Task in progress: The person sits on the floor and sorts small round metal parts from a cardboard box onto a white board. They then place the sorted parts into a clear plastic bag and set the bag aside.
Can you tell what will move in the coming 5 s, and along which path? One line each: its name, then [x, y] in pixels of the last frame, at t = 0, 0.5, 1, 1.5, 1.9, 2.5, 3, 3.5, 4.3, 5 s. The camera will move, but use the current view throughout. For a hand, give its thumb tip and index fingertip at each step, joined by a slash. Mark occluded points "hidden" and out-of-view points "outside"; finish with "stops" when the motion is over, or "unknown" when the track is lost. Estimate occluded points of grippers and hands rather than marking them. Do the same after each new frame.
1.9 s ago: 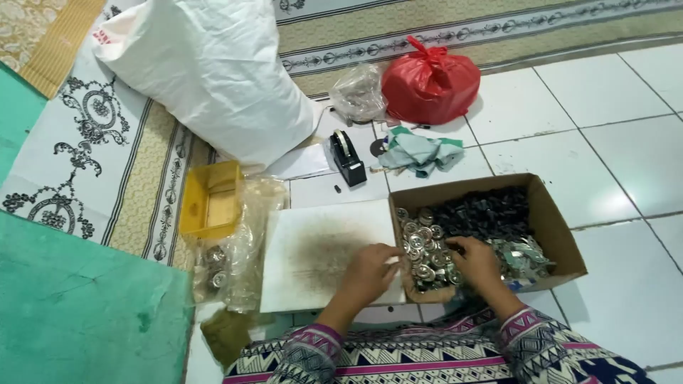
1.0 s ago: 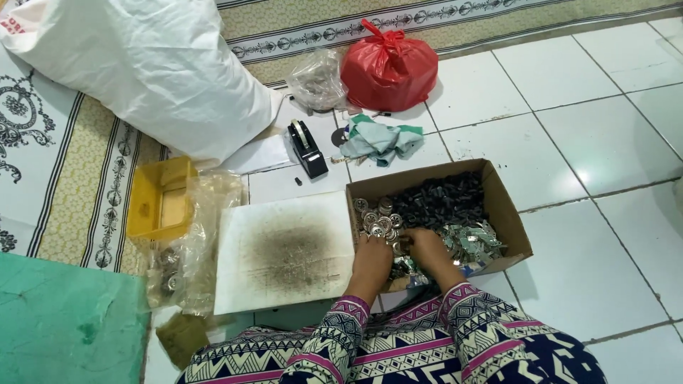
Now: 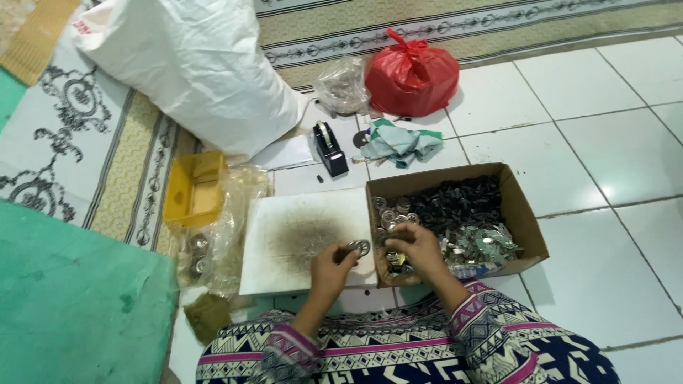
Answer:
bunch of round metal parts: [361, 247] [330, 251] [331, 254] [322, 254] [322, 254] [322, 254] [322, 254] [322, 254] hidden hidden
bunch of round metal parts: hidden hidden hidden hidden hidden hidden [394, 224] [336, 259] [322, 250] [328, 249]
left hand: [359, 252]/[353, 249] [318, 256]/[309, 251] [320, 251]/[321, 237] [398, 245]/[402, 241] [391, 236]/[390, 229] [396, 235]/[398, 236] [393, 225]/[393, 222] [333, 266]/[326, 269] [306, 248]/[301, 250] [395, 250]/[400, 245]
right hand: [383, 245]/[388, 231] [340, 255]/[340, 244] [337, 255]/[333, 236] [408, 239]/[409, 230] [396, 241]/[393, 221] [407, 240]/[406, 229] [393, 236]/[396, 224] [348, 257]/[350, 242] [333, 251]/[332, 238] [416, 239]/[414, 229]

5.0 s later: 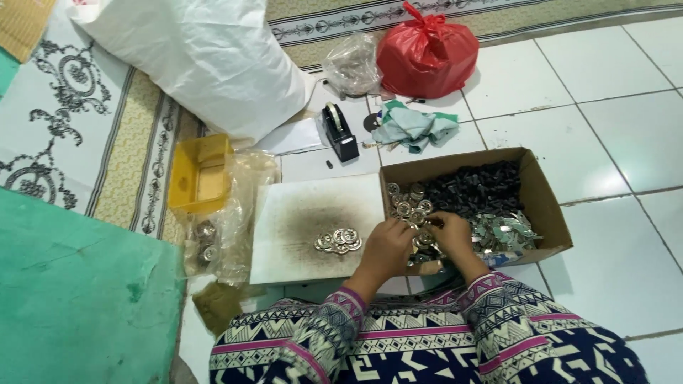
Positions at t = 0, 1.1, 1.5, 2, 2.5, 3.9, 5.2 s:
bunch of round metal parts: hidden hidden [423, 211] [400, 223] [345, 246] hidden hidden
left hand: [411, 239]/[416, 234] [418, 223]/[417, 226] [410, 215]/[405, 213] [395, 230]/[381, 226] [342, 255]/[333, 246] [369, 237]/[369, 223] [423, 217]/[422, 210]
right hand: [429, 227]/[427, 217] [430, 232]/[427, 223] [435, 218]/[439, 200] [410, 229]/[413, 203] [353, 257]/[349, 233] [432, 212]/[431, 201] [420, 224]/[422, 210]

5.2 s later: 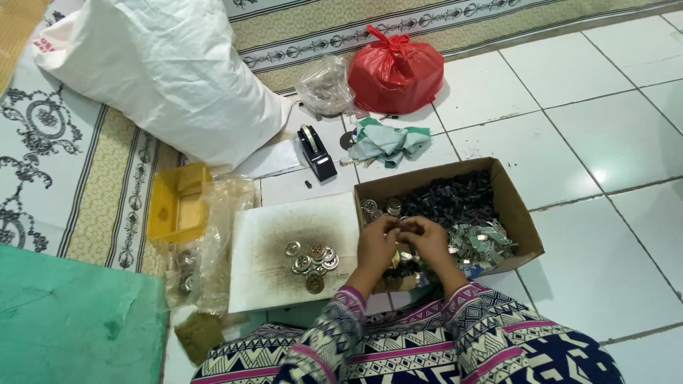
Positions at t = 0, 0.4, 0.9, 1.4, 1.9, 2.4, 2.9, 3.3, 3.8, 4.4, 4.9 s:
bunch of round metal parts: [401, 224] [338, 255] [316, 262] [309, 254] [305, 250] hidden hidden hidden hidden hidden hidden
bunch of round metal parts: hidden hidden hidden hidden hidden hidden hidden hidden hidden [353, 240] [310, 256]
left hand: [399, 231]/[398, 224] [338, 269]/[328, 251] [313, 269]/[307, 252] [304, 256]/[298, 247] [288, 254]/[286, 246] [359, 247]/[362, 238] [388, 240]/[387, 242] [391, 243]/[393, 246] [394, 237]/[394, 236] [347, 249]/[335, 242] [310, 264]/[293, 255]
right hand: [398, 238]/[399, 224] [343, 258]/[343, 251] [326, 264]/[327, 249] [312, 262]/[313, 239] [315, 256]/[311, 235] [402, 220]/[403, 210] [402, 249]/[398, 239] [400, 249]/[396, 240] [398, 245]/[398, 239] [372, 239]/[375, 227] [314, 260]/[319, 240]

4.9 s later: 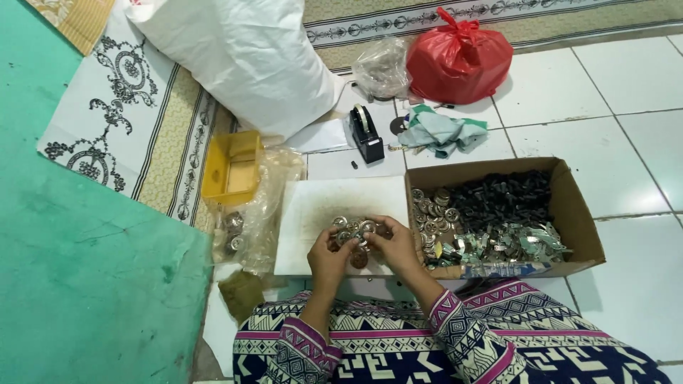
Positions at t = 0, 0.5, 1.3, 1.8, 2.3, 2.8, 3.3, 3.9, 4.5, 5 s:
bunch of round metal parts: hidden hidden hidden hidden [436, 222] [379, 249] [353, 236] [354, 235] hidden hidden
left hand: [358, 239]/[340, 229] [349, 229]/[343, 218] [429, 251]/[424, 244] [438, 234]/[436, 228] [442, 226]/[431, 221] [376, 259]/[373, 242] [349, 239]/[341, 236] [323, 231]/[319, 217] [440, 247]/[444, 245] [433, 248]/[431, 248]
right hand: [363, 236]/[369, 218] [383, 235]/[382, 219] [433, 258]/[425, 238] [439, 235]/[439, 223] [438, 231]/[444, 219] [386, 251]/[387, 243] [358, 241]/[362, 235] [373, 229]/[371, 218] [458, 240]/[454, 231] [456, 240]/[447, 223]

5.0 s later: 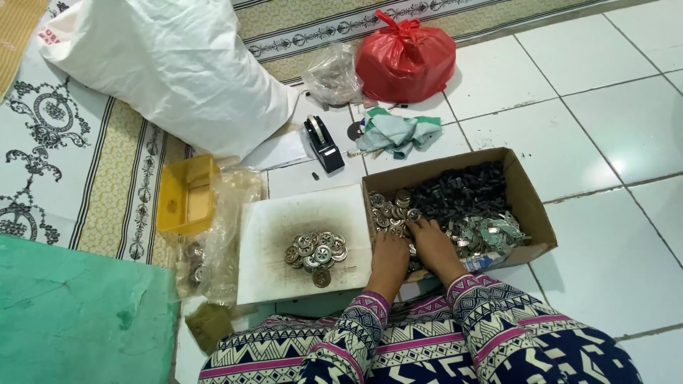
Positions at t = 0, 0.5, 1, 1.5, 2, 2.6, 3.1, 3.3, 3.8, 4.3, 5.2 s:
bunch of round metal parts: hidden hidden [366, 248] [323, 255] [313, 246] hidden hidden hidden hidden hidden hidden
left hand: [397, 253]/[395, 252] [405, 247]/[407, 248] [356, 258]/[359, 242] [323, 267]/[315, 248] [288, 250]/[279, 238] [403, 249]/[405, 246] [402, 246]/[400, 242] [401, 247]/[401, 246] [408, 241]/[407, 227] [400, 231]/[395, 223] [396, 233]/[388, 224]
right hand: [419, 241]/[409, 224] [415, 241]/[416, 233] [378, 253]/[379, 235] [326, 268]/[330, 250] [327, 254]/[325, 236] [421, 243]/[418, 231] [411, 248]/[408, 238] [414, 247]/[412, 236] [415, 237]/[420, 231] [410, 231]/[415, 217] [418, 236]/[419, 215]

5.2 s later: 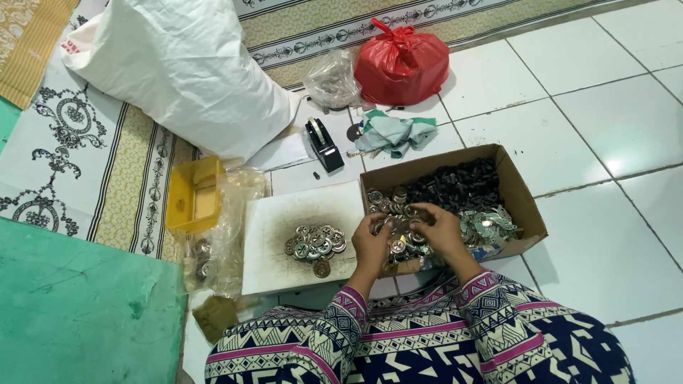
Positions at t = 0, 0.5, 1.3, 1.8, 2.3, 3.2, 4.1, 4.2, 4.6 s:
bunch of round metal parts: [399, 221] [382, 222] [307, 236] [306, 231] [311, 235] hidden hidden hidden hidden
bunch of round metal parts: hidden hidden hidden hidden hidden hidden hidden [412, 234] [400, 215]
left hand: [389, 224]/[382, 216] [389, 227]/[374, 219] [300, 236]/[294, 233] [302, 230]/[296, 227] [279, 227]/[279, 222] [402, 239]/[402, 234] [401, 235]/[402, 235] [403, 233]/[403, 232] [394, 220]/[391, 217]
right hand: [411, 227]/[412, 207] [390, 229]/[396, 210] [312, 236]/[316, 224] [312, 231]/[313, 222] [351, 219]/[347, 208] [416, 239]/[406, 227] [412, 234]/[407, 227] [414, 231]/[408, 225] [401, 220]/[400, 211]

